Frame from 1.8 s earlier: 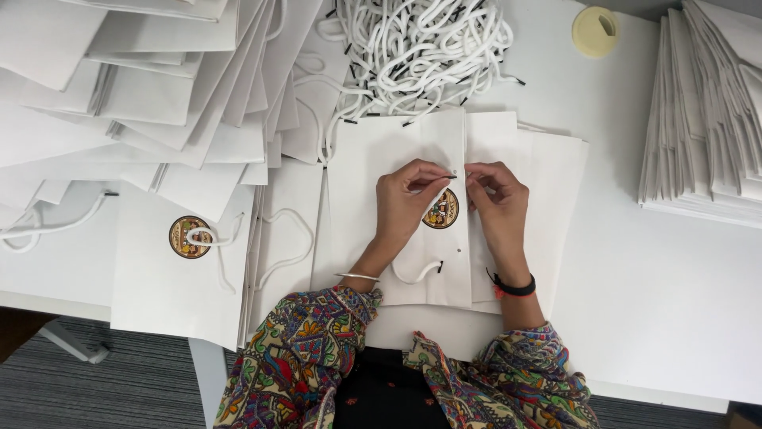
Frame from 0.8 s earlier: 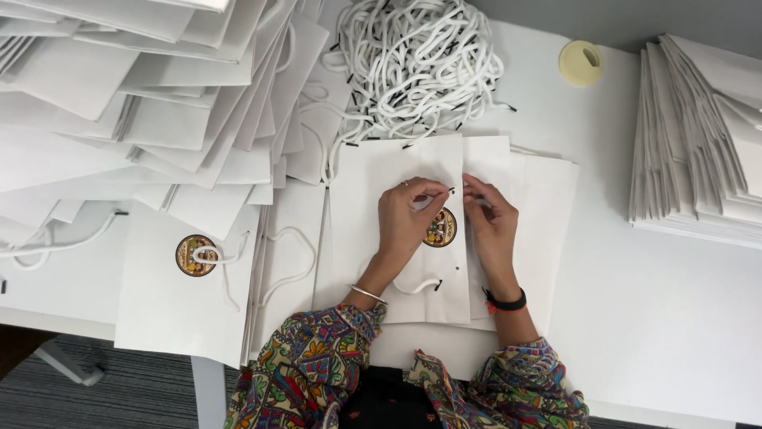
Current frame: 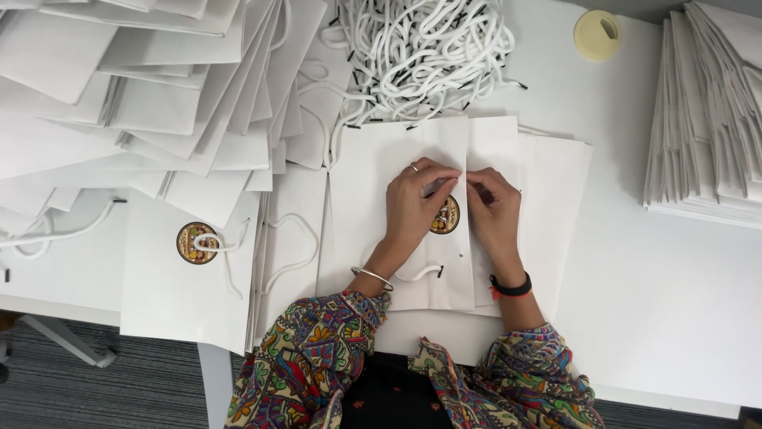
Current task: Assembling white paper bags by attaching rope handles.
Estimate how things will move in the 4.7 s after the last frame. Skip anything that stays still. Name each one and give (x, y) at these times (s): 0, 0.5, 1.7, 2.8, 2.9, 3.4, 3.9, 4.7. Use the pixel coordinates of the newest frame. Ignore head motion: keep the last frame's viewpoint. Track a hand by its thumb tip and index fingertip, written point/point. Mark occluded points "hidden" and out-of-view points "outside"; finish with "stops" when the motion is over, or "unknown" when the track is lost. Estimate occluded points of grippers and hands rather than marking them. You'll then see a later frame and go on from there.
white rope handle with black tips: (399, 267) (400, 265) (400, 251) (416, 218) (414, 213) (413, 213) (412, 214) (406, 222)
left hand: (455, 180)/(456, 170) (453, 181)/(453, 170) (436, 186)/(440, 174) (449, 258)/(454, 244) (447, 253)/(450, 242) (456, 258)/(456, 252) (456, 260)/(455, 252) (429, 240)/(423, 233)
right hand: (466, 184)/(460, 173) (466, 182)/(464, 179) (437, 269)/(444, 256) (462, 257)/(458, 250) (481, 253)/(477, 243) (478, 250)/(474, 239) (468, 265)/(466, 256) (482, 251)/(478, 241)

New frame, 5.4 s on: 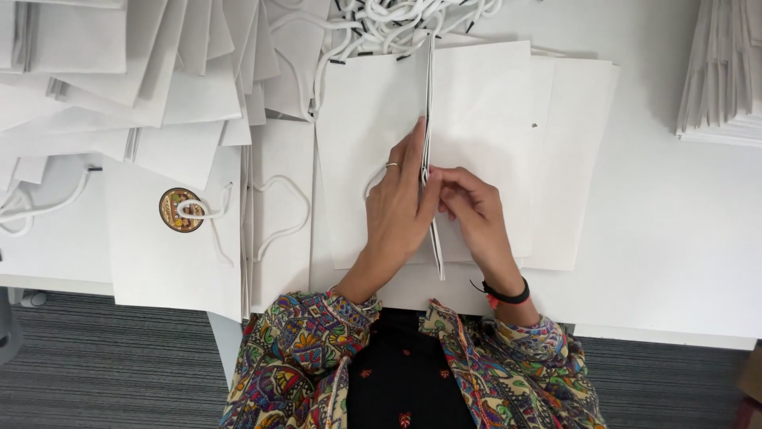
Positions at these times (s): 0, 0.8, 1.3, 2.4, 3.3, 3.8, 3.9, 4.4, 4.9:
white rope handle with black tips: (369, 185) (369, 185) (363, 132) (381, 109) (395, 105) (395, 110) (396, 116) (359, 129) (359, 129)
white rope handle with black tips: hidden (435, 32) (472, 74) (458, 76) (598, 92) (547, 71) (525, 79) (532, 88) (486, 126)
left hand: (436, 171)/(417, 118) (424, 163)/(409, 113) (394, 164)/(396, 116) (414, 122)/(411, 104) (427, 142)/(429, 129) (431, 181)/(430, 157) (436, 197)/(436, 172) (425, 197)/(405, 159) (426, 203)/(432, 190)
right hand: (445, 189)/(428, 174) (444, 40)/(438, 35) (450, 122)/(460, 123) (434, 117)/(428, 109) (618, 87)/(582, 78) (556, 105)/(569, 72) (559, 126)/(558, 101) (542, 148)/(542, 144) (471, 202)/(462, 182)

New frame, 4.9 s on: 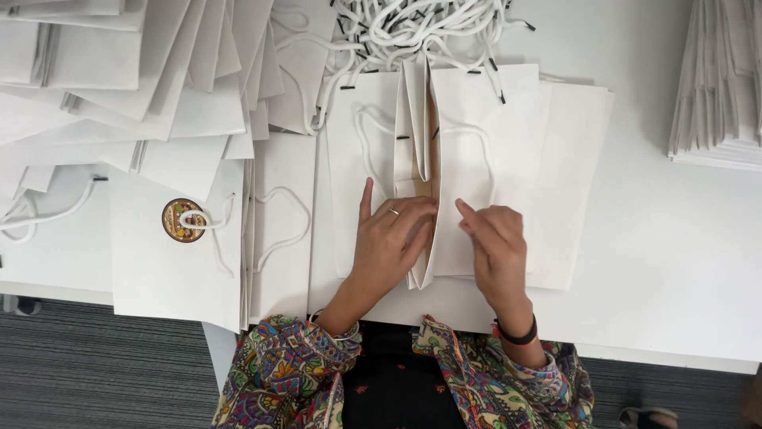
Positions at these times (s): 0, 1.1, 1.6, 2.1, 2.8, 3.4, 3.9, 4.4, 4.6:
white paper bag with round logo: (429, 174) (431, 174) (431, 173) (430, 174) (590, 176) (365, 217) (217, 329) (213, 234) (219, 229)
white rope handle with black tips: (363, 149) (363, 149) (363, 149) (363, 149) (484, 187) (321, 274) (166, 306) (186, 218) (191, 218)
white rope handle with black tips: (487, 149) (474, 166) (485, 194) (533, 202) (618, 216) (386, 279) (254, 315) (257, 232) (261, 235)
left hand: (427, 222)/(432, 210) (431, 222)/(432, 214) (428, 217)/(423, 199) (462, 290)/(464, 226) (426, 247)/(413, 196) (452, 256)/(451, 218) stops
right hand: (471, 222)/(463, 203) (449, 227)/(447, 216) (493, 213)/(493, 208) (508, 207)/(530, 186) (656, 258)/(654, 200) (480, 284)/(460, 234) (273, 341)/(265, 335) (279, 277)/(273, 252) (297, 257)/(294, 228)

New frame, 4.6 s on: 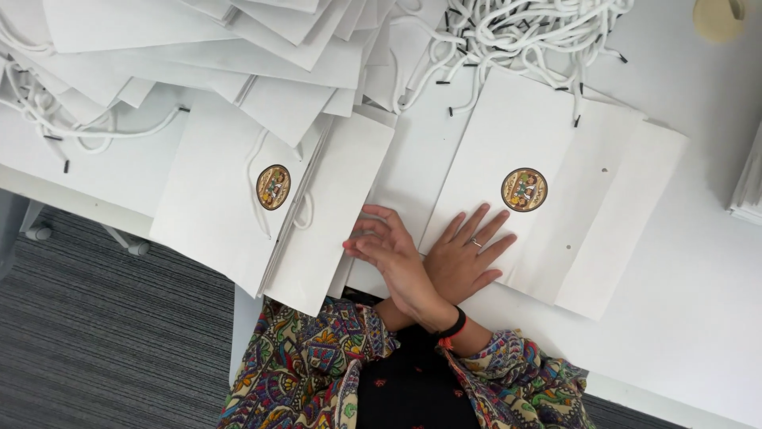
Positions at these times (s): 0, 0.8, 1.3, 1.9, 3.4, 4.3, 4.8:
white paper bag with round logo: (552, 194) (533, 192) (537, 191) (537, 191) (524, 188) stops
white rope handle with black tips: hidden (571, 80) (562, 129) (477, 178) (496, 222) (500, 227) (503, 224)
left hand: (498, 274)/(511, 235) (496, 273)/(488, 213) (490, 242)/(492, 199) (520, 243)/(524, 232) (566, 160)/(563, 145) (564, 157)/(571, 144) (566, 155)/(579, 147)
right hand: (358, 241)/(358, 213) (563, 132)/(551, 98) (530, 192)/(518, 171) (522, 244)/(524, 240) (582, 165)/(588, 141) (580, 173)/(580, 153) (583, 171)/(579, 152)

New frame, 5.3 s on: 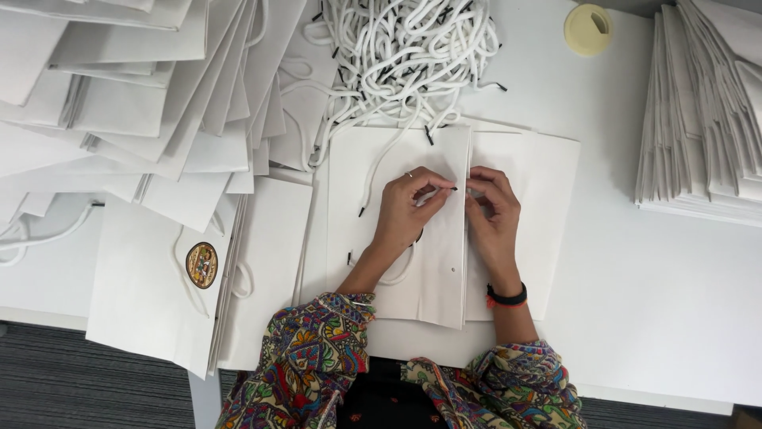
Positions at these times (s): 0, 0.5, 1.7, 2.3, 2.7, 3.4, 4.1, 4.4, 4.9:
white paper bag with round logo: (424, 225) (425, 225) (427, 228) (423, 232) (410, 237) (409, 242) (422, 233) (429, 226) (426, 227)
white rope handle with black tips: (405, 266) (405, 266) (398, 175) (369, 195) (380, 217) (376, 224) (380, 240) (372, 246) (373, 241)
left hand: (447, 192)/(449, 186) (447, 194)/(449, 188) (400, 175)/(408, 170) (373, 256)/(370, 237) (424, 281)/(422, 273) (428, 295)/(423, 291) (414, 277)/(409, 259) (396, 267)/(394, 258) (413, 279)/(396, 232)
right hand: (467, 195)/(461, 181) (462, 195)/(458, 184) (477, 195)/(471, 184) (475, 200)/(468, 189) (447, 265)/(444, 256) (441, 298)/(434, 283) (467, 279)/(464, 276) (478, 277)/(473, 273) (470, 275)/(488, 235)

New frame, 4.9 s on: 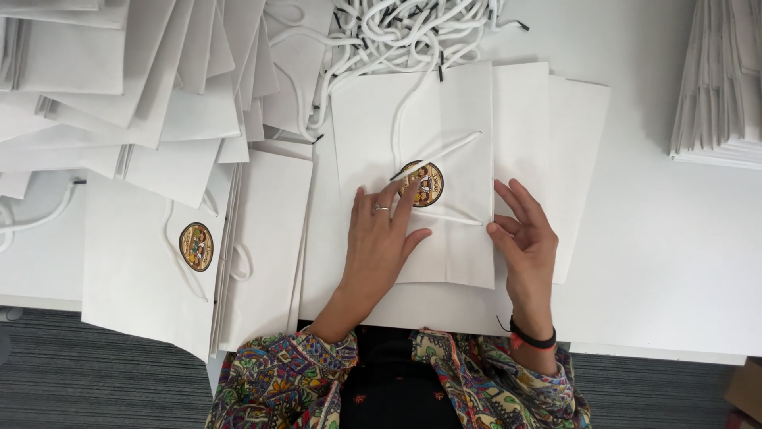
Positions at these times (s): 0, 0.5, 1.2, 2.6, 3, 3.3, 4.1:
white paper bag with round logo: (444, 175) (429, 192) (435, 188) (422, 190) stops
white rope handle with black tips: (408, 95) (408, 95) (387, 105) (606, 178) (522, 189) (512, 190) (499, 192)
left hand: (430, 231)/(412, 180) (422, 190)/(407, 142) (422, 211)/(418, 209) (423, 191)/(435, 147) (407, 181)/(403, 130) (405, 181)/(405, 135) (414, 186)/(412, 154)
right hand: (491, 226)/(512, 182) (452, 234)/(431, 204) (382, 156)/(380, 159) (614, 95)/(619, 81) (444, 148)/(440, 140) (427, 146)/(425, 140) (423, 152)/(420, 144)

